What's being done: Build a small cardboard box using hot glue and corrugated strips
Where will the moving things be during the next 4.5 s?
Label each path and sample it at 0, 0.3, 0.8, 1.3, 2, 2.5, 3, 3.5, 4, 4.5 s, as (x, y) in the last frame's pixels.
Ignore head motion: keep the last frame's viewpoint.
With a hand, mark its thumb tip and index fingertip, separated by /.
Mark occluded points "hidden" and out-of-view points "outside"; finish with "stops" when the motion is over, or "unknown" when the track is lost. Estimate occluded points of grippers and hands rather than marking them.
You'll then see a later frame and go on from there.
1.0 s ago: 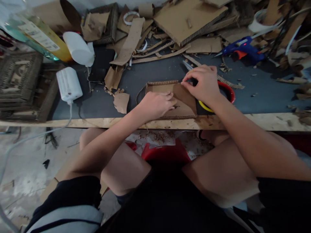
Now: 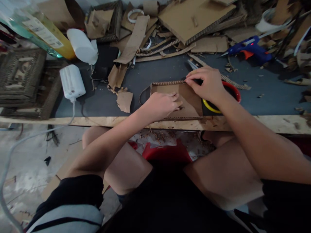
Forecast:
right hand: (185, 80)/(179, 82) (184, 82)/(183, 84) (184, 81)/(181, 85) (186, 83)/(181, 87) (186, 81)/(183, 84) (185, 83)/(183, 85) (185, 81)/(184, 84) (186, 82)/(183, 83) (187, 84)/(181, 86) (187, 86)/(183, 91)

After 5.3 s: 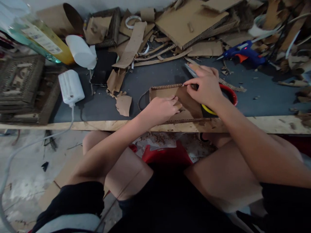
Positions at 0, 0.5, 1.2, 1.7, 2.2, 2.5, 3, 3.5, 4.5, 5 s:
shallow cardboard box with corrugated walls: (175, 104) (176, 103) (176, 104) (170, 107) (170, 106) stops
blue hot glue gun: (243, 52) (243, 52) (243, 52) (243, 52) (243, 52) (243, 52) (243, 52) (243, 52) (268, 38) (258, 42)
scissors with red and yellow handles: (219, 94) (219, 94) (219, 94) (219, 94) (219, 94) (219, 94) (215, 89) (236, 87) stops
left hand: (176, 110)/(177, 106) (177, 109)/(179, 106) (175, 108)/(177, 106) (167, 109)/(168, 108) (168, 108)/(168, 107) (168, 108)/(169, 107) (168, 108)/(169, 109) (169, 107)/(171, 108) stops
right hand: (186, 85)/(181, 87) (182, 82)/(179, 86) (201, 71)/(199, 78) (197, 69)/(195, 79) (184, 100)/(178, 97) (211, 75)/(209, 52) (212, 95)/(223, 80) (235, 75)/(260, 61) (251, 41)/(292, 26) unknown

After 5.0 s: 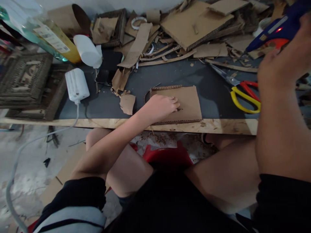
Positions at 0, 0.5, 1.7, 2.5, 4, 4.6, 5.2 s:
blue hot glue gun: (263, 45) (254, 49) (213, 64) (221, 62) (243, 63) stops
short corrugated cardboard strip: hidden hidden hidden hidden (182, 96) (195, 79) (191, 83)
left hand: (174, 108)/(175, 107) (176, 107)/(177, 103) (176, 105)/(178, 103) (177, 105)/(179, 103) (181, 98)/(168, 105) (175, 100)/(168, 102) (171, 106)/(169, 100)

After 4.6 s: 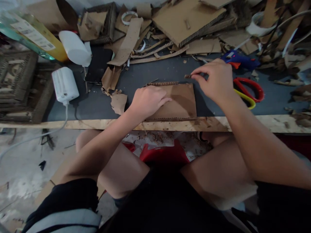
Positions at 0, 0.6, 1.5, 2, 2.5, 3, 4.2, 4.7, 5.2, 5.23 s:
short corrugated cardboard strip: (189, 76) (184, 81) (183, 83) (185, 82) (184, 82) (184, 83) (182, 82) stops
left hand: (168, 98)/(162, 101) (165, 105)/(162, 99) stops
right hand: (187, 76)/(187, 77) (184, 80)/(182, 84) (183, 82)/(181, 83) (187, 81)/(187, 80) (186, 80)/(185, 84) (188, 81)/(186, 84) (187, 87)/(177, 78) (182, 82)/(175, 82) (183, 79)/(172, 77) (182, 79)/(172, 77)

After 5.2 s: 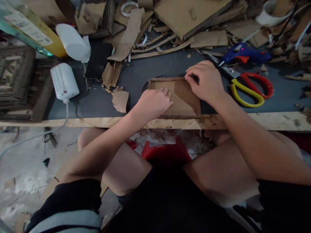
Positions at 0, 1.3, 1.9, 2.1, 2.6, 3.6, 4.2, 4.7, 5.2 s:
blue hot glue gun: (243, 53) (243, 53) (243, 53) (241, 54) (234, 58) (228, 50) stops
right hand: (186, 75)/(175, 73) (189, 73)/(192, 80) (229, 52)/(248, 37) (231, 67)/(252, 44) (227, 71)/(239, 60) (219, 63)/(237, 49) (217, 66)/(233, 53) (215, 65)/(234, 48) (213, 56)/(235, 45)

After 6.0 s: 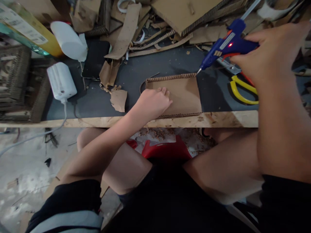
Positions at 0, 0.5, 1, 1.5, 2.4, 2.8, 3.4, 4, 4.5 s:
shallow cardboard box with corrugated walls: (173, 96) (173, 96) (173, 96) (173, 96) (173, 96) (173, 95) (173, 96) (173, 96) (166, 103)
blue hot glue gun: (229, 45) (234, 42) (240, 39) (251, 49) stops
short corrugated cardboard strip: (189, 75) (189, 75) (189, 75) (189, 75) (188, 75) (188, 75) (188, 75) (188, 75) (168, 77)
left hand: (167, 98)/(166, 96) (167, 99)/(166, 96) (167, 99)/(165, 96) (167, 99)/(166, 97) (167, 99)/(168, 99) (167, 99)/(167, 98) (167, 99)/(166, 98) (166, 99)/(165, 96) (160, 104)/(155, 108)

